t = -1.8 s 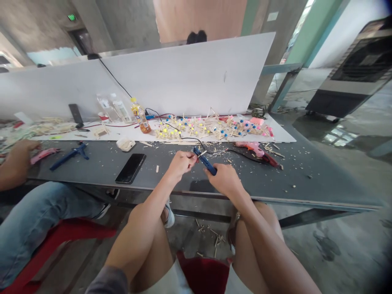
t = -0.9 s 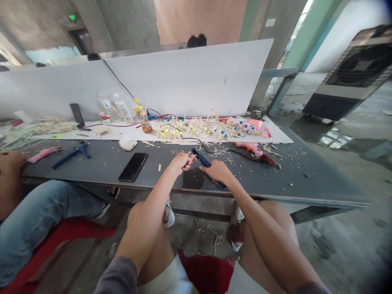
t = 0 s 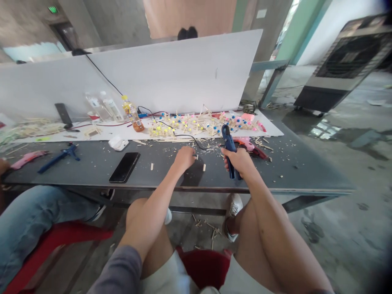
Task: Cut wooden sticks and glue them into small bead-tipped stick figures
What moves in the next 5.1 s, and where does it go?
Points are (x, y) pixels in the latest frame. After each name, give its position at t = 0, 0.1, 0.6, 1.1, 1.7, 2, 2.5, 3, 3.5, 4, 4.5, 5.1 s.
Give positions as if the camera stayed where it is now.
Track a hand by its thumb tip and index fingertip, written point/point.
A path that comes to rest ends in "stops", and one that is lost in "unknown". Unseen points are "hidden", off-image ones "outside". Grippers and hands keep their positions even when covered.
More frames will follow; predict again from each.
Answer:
blue cutting pliers: (230, 149) (229, 148) (230, 150) (238, 146) (228, 148) (227, 145) (217, 143) (217, 141) (216, 142) (214, 145) (221, 139) (221, 136)
short wooden stick piece: hidden hidden hidden (197, 163) (197, 163) (197, 163) (197, 163) (197, 165) (198, 160) (199, 155) (200, 148) (204, 153)
small wooden stick: hidden hidden hidden hidden (185, 155) (190, 150) (206, 149) (206, 152) (205, 149) (205, 149) (205, 145) (206, 149)
left hand: (194, 158)/(195, 155) (197, 158)/(197, 155) (195, 160)/(199, 161) (176, 145)/(179, 143) (188, 157)/(187, 152) (192, 153)/(190, 155) (212, 153)/(209, 146) (196, 165)/(194, 163) (198, 153)/(202, 152) (206, 150)/(205, 150) (206, 147)/(203, 147) (208, 152)/(207, 153)
right hand: (222, 149)/(224, 157) (221, 149)/(223, 157) (223, 151)/(224, 158) (229, 149)/(231, 155) (221, 151)/(223, 157) (218, 147)/(221, 154) (208, 150)/(211, 149) (207, 148)/(208, 149) (205, 150)/(209, 145) (203, 150)/(205, 151) (207, 143)/(213, 140) (208, 144)/(212, 140)

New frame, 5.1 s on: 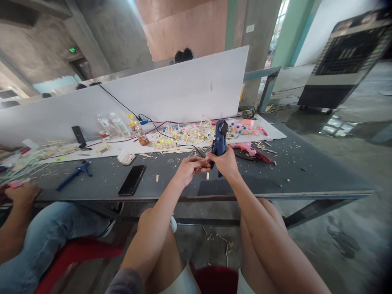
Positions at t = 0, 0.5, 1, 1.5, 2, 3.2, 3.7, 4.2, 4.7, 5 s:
blue cutting pliers: (219, 145) (220, 145) (218, 146) (217, 147) (216, 148) (211, 170) (211, 173) (210, 167) (219, 158) (220, 156)
short wooden stick piece: (204, 162) (205, 161) (203, 161) (203, 161) (203, 162) (199, 166) (199, 167) (193, 164) (195, 168) (195, 175)
small wooden stick: (206, 158) (208, 156) (206, 157) (206, 157) (205, 159) (202, 164) (202, 165) (194, 163) (196, 168) (200, 177)
left hand: (208, 161)/(207, 162) (210, 161)/(209, 162) (209, 161)/(207, 161) (208, 161)/(207, 163) (209, 163)/(206, 164) (205, 169)/(202, 169) (203, 171)/(200, 171) (197, 167)/(194, 167) (201, 170)/(196, 172) (196, 173)/(196, 175)
right hand: (208, 153)/(212, 149) (208, 153)/(212, 149) (207, 157)/(210, 152) (207, 158)/(210, 152) (207, 159)/(210, 153) (212, 181)/(214, 177) (211, 182)/(216, 181) (209, 175)/(214, 177) (211, 163)/(214, 167) (212, 162)/(216, 166)

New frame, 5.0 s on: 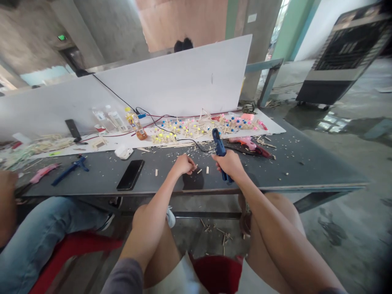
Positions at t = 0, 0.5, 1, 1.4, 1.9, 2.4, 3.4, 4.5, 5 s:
blue cutting pliers: (220, 150) (226, 148) (233, 146) (235, 145) (210, 147) (214, 148) (219, 143) stops
long wooden stick: hidden hidden hidden hidden (198, 154) (205, 147) (209, 151) stops
short wooden stick piece: (195, 169) (193, 167) (193, 167) (193, 167) (193, 167) (193, 167) (206, 161) stops
left hand: (196, 168)/(195, 169) (185, 155)/(185, 157) (179, 149)/(181, 148) (181, 149)/(181, 150) (199, 153)/(197, 153) (193, 151)/(189, 160) (211, 160)/(210, 162) (210, 159)/(208, 163) (210, 159)/(207, 164)
right hand: (212, 156)/(216, 160) (217, 154)/(220, 158) (224, 152)/(226, 155) (226, 151)/(226, 153) (212, 155)/(210, 150) (206, 157)/(208, 156) (206, 152)/(211, 150) stops

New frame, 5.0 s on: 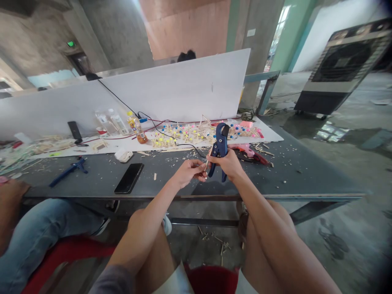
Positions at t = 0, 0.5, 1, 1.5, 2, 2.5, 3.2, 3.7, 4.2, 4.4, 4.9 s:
blue cutting pliers: (220, 148) (219, 148) (219, 148) (218, 148) (214, 163) (213, 169) (210, 175) (209, 177) (210, 182) (210, 183) (201, 180)
long wooden stick: (209, 156) (208, 157) (209, 156) (208, 156) (199, 150) (200, 150) (206, 158) (208, 162) (207, 166) (206, 167) (200, 165)
short wooden stick piece: (206, 166) (205, 167) (205, 167) (205, 166) (196, 161) (196, 161) hidden hidden hidden hidden hidden
left hand: (209, 164)/(205, 170) (209, 166)/(207, 170) (208, 167)/(206, 172) (209, 168)/(206, 172) (200, 162)/(197, 166) (200, 163)/(196, 167) (202, 170)/(200, 173) (203, 173)/(200, 177) (204, 176)/(199, 180) (203, 175)/(198, 179) (193, 174)/(189, 177)
right hand: (207, 157)/(211, 155) (207, 157)/(211, 155) (206, 158)/(210, 156) (205, 158)/(209, 156) (209, 172)/(211, 170) (208, 178)/(212, 178) (207, 184)/(212, 181) (207, 187)/(213, 180) (205, 190)/(215, 191) (205, 191)/(213, 189) (199, 188)/(206, 185)

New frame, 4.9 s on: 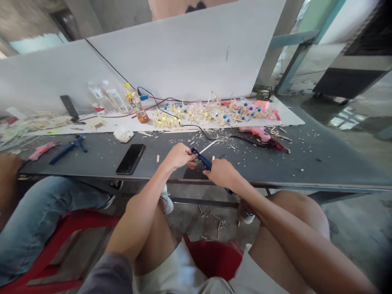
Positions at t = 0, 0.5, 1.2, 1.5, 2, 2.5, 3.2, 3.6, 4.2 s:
blue cutting pliers: (207, 164) (215, 149) (222, 143) (223, 142) (226, 139) (234, 127) (237, 127) (239, 127) (231, 129)
long wooden stick: (207, 148) (193, 139) (191, 140) (191, 140) (192, 133) (219, 138) (222, 144) (224, 143) (218, 146)
left hand: (199, 157)/(195, 161) (201, 150)/(196, 154) (189, 143)/(188, 145) (186, 137)/(184, 141) (190, 139)/(189, 143) (215, 145)/(211, 148) (197, 156)/(195, 158) (191, 150)/(191, 153) (221, 152)/(216, 157)
right hand: (204, 173)/(212, 169) (209, 157)/(216, 160) (217, 149)/(220, 154) (217, 148)/(220, 152) (218, 148)/(222, 151) (220, 134)/(222, 135) (224, 136)/(226, 136) (225, 135)/(227, 135) (218, 140)/(221, 139)

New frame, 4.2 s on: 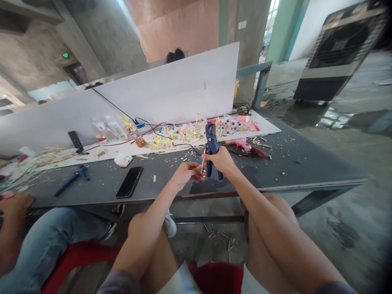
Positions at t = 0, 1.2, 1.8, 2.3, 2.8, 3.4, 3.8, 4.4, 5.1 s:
blue cutting pliers: (212, 146) (208, 145) (207, 146) (207, 146) (208, 162) (203, 174) (204, 178) (206, 181) (205, 183)
long wooden stick: (203, 162) (197, 160) (197, 161) (197, 161) (191, 156) (197, 162) (199, 166) (199, 167) (198, 170)
left hand: (205, 167)/(204, 171) (197, 167)/(196, 170) (198, 168)/(196, 172) (198, 169)/(197, 173) (193, 163)/(192, 166) (196, 171)/(194, 175) (200, 174)/(196, 178) (197, 175)/(195, 182) (194, 176)/(191, 183)
right hand: (202, 156)/(205, 155) (198, 153)/(200, 153) (197, 154)/(200, 154) (197, 155)/(200, 155) (202, 170)/(205, 170) (200, 185)/(206, 176) (201, 188)/(208, 179) (202, 189)/(210, 186) (201, 191)/(208, 194)

